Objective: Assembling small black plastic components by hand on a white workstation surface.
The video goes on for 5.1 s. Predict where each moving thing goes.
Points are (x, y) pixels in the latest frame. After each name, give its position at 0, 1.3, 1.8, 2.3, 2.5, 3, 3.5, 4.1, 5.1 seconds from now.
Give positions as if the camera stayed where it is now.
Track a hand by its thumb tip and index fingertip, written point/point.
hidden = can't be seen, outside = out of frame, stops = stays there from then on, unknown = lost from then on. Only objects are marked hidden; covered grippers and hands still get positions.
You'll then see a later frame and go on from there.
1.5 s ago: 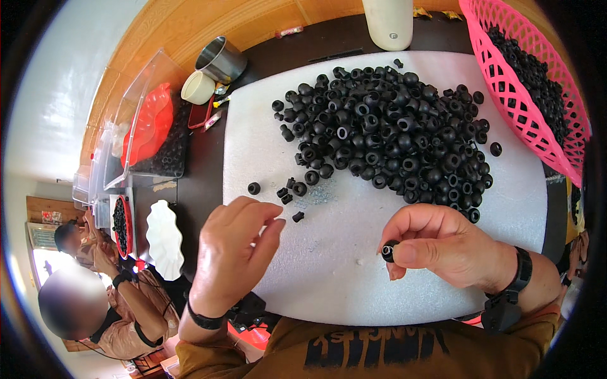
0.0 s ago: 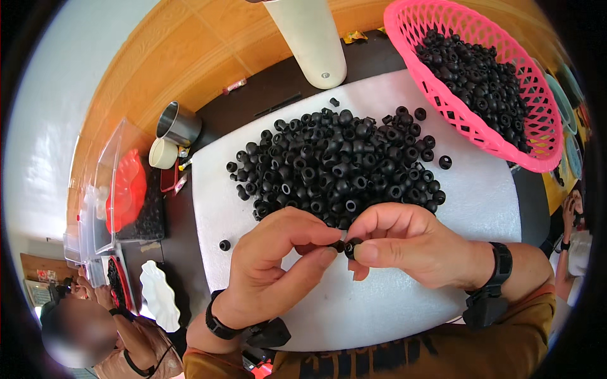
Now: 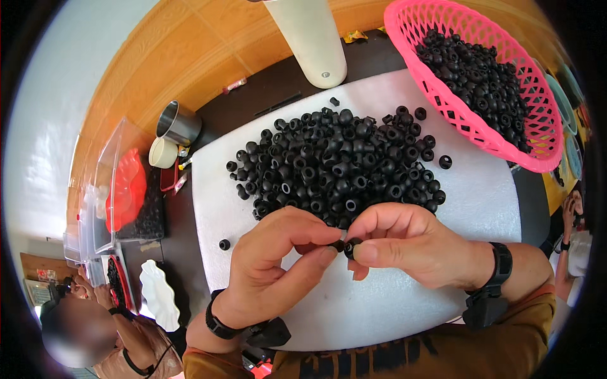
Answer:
black round plastic shell: (353, 249) (354, 248) (353, 248) (354, 245) (354, 248) (353, 256) (348, 265) (350, 263) (352, 275)
small black plastic plunger: (338, 246) (338, 246) (342, 247) (339, 243) (344, 249) hidden hidden (341, 263) hidden
left hand: (324, 254)/(335, 233) (328, 259)/(332, 229) (332, 255)/(340, 238) (331, 257)/(333, 231) (333, 256)/(340, 236) (338, 262)/(346, 244) (339, 265)/(341, 247) (338, 263)/(335, 242) (341, 276)/(328, 268)
right hand: (365, 247)/(348, 244) (358, 260)/(345, 245) (358, 257)/(346, 247) (356, 261)/(348, 248) (356, 263)/(349, 248) (358, 265)/(347, 256) (361, 259)/(337, 263) (358, 270)/(350, 277) (358, 285)/(355, 291)

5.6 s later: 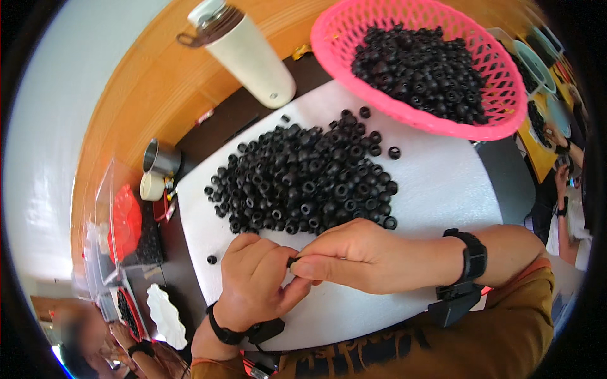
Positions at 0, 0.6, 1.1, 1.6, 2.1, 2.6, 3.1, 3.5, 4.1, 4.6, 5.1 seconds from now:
black round plastic shell: (294, 262) (261, 208) hidden hidden hidden hidden hidden hidden hidden hidden hidden
black round plastic shell: (240, 248) (240, 248) (240, 248) (240, 248) (240, 248) (240, 248) (241, 252) (291, 292) (304, 289) (306, 268) (304, 255)
left hand: (307, 272)/(294, 260) (279, 226)/(265, 197) (378, 65)/(318, 7) (220, 243)/(222, 234) (234, 267)/(227, 255) (242, 266)/(235, 257) (243, 263)/(238, 251) (297, 304)/(287, 285) outside (262, 264)/(259, 256) (281, 253)/(270, 248)
right hand: (300, 270)/(304, 285) (304, 298)/(320, 309) (322, 344)/(337, 326) (328, 337)/(341, 324) (325, 326)/(328, 320) (327, 326)/(331, 320) (320, 318)/(322, 312) (306, 299)/(288, 283) (307, 282)/(299, 287) (312, 262)/(296, 259) (312, 245)/(292, 247)

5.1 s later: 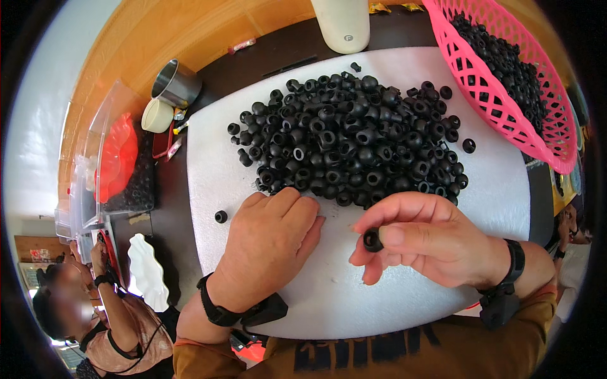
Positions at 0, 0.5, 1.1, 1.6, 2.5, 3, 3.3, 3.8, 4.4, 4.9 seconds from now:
black round plastic shell: (374, 240) (374, 241) (372, 246) (367, 249) (360, 260) (350, 251) (345, 250) (366, 264) (376, 256) (378, 254)
tiny metal spring: hidden hidden (338, 234) (350, 246) (350, 250) (350, 252) (344, 248) (360, 251) (380, 254) (383, 255)
left hand: (317, 226)/(307, 218) (328, 220)/(323, 215) (323, 242)/(324, 228) (337, 257)/(332, 242) (350, 267)/(360, 239) (338, 266)/(347, 232) (337, 264)/(346, 234) (355, 271)/(371, 239) (240, 215)/(239, 212) (254, 231)/(254, 221)
right hand: (388, 230)/(354, 226) (391, 236)/(355, 226) (392, 245)/(361, 233) (385, 247)/(355, 236) (383, 250)/(353, 247) (379, 250)/(346, 264) (379, 248)/(343, 270) (377, 259)/(346, 261) (384, 269)/(356, 248) (384, 274)/(356, 238)

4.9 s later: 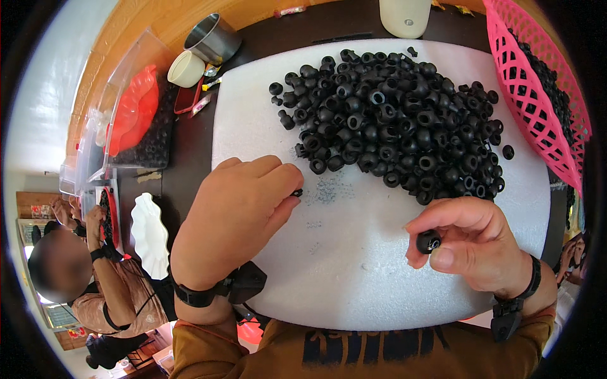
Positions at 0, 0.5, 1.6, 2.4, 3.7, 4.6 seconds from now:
black round plastic shell: (429, 242) (423, 242) (411, 251) (407, 252) stops
tiny metal spring: (434, 244) (428, 245) (413, 253) (406, 250) hidden hidden
small black plastic plunger: (297, 192) (319, 195) (389, 243) (393, 241) (397, 253) (401, 254)
left hand: (286, 202)/(288, 190) (307, 208)/(317, 192) (372, 253)/(389, 227) (377, 253)/(390, 227) (378, 258)/(397, 240) (376, 258)/(406, 232)
right hand: (432, 264)/(408, 222) (431, 260)/(404, 223) (412, 278)/(390, 243) (405, 271)/(401, 247) (402, 275)/(410, 257) (401, 276)/(407, 259)

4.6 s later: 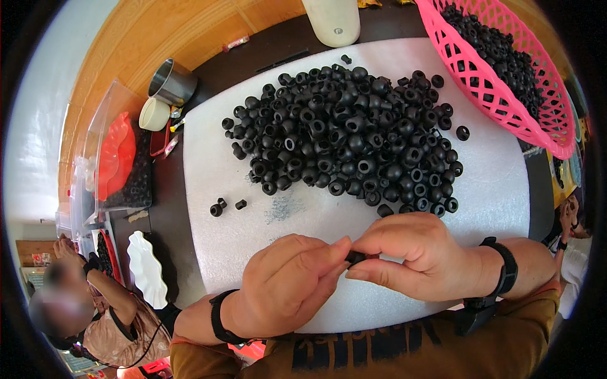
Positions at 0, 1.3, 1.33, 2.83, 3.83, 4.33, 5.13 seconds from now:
black round plastic shell: (356, 257) (347, 263) stops
left hand: (332, 262)/(348, 235) (347, 261)/(354, 233) (347, 261)/(353, 233) (337, 269)/(316, 258) (340, 274)/(317, 264) (339, 275)/(320, 262) (351, 272)/(325, 262)
right hand: (353, 277)/(359, 260) (355, 263)/(344, 264) (354, 260)/(343, 264) (352, 268)/(339, 280) (353, 271)/(348, 274) (354, 277)/(345, 284) (356, 258)/(341, 281)

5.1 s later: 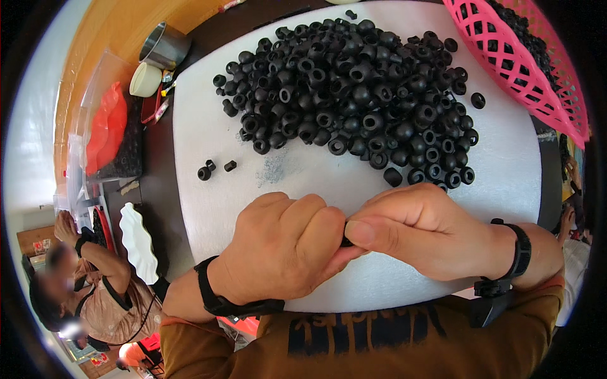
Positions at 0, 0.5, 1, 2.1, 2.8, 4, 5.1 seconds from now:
black round plastic shell: (347, 237) (330, 227) (308, 251) hidden hidden hidden hidden
black round plastic shell: hidden hidden hidden hidden hidden (345, 217) (351, 254)
left hand: (353, 246)/(325, 232) (342, 238)/(326, 223) (287, 232)/(283, 244) (200, 168)/(195, 156) (236, 163)/(226, 148) (329, 231)/(344, 222) (280, 200)/(288, 175)
right hand: (363, 229)/(342, 255) (353, 218)/(337, 251) (361, 236)/(341, 269) (345, 272)/(346, 262) (352, 273)/(352, 267) (357, 235)/(343, 219) (360, 263)/(333, 255)

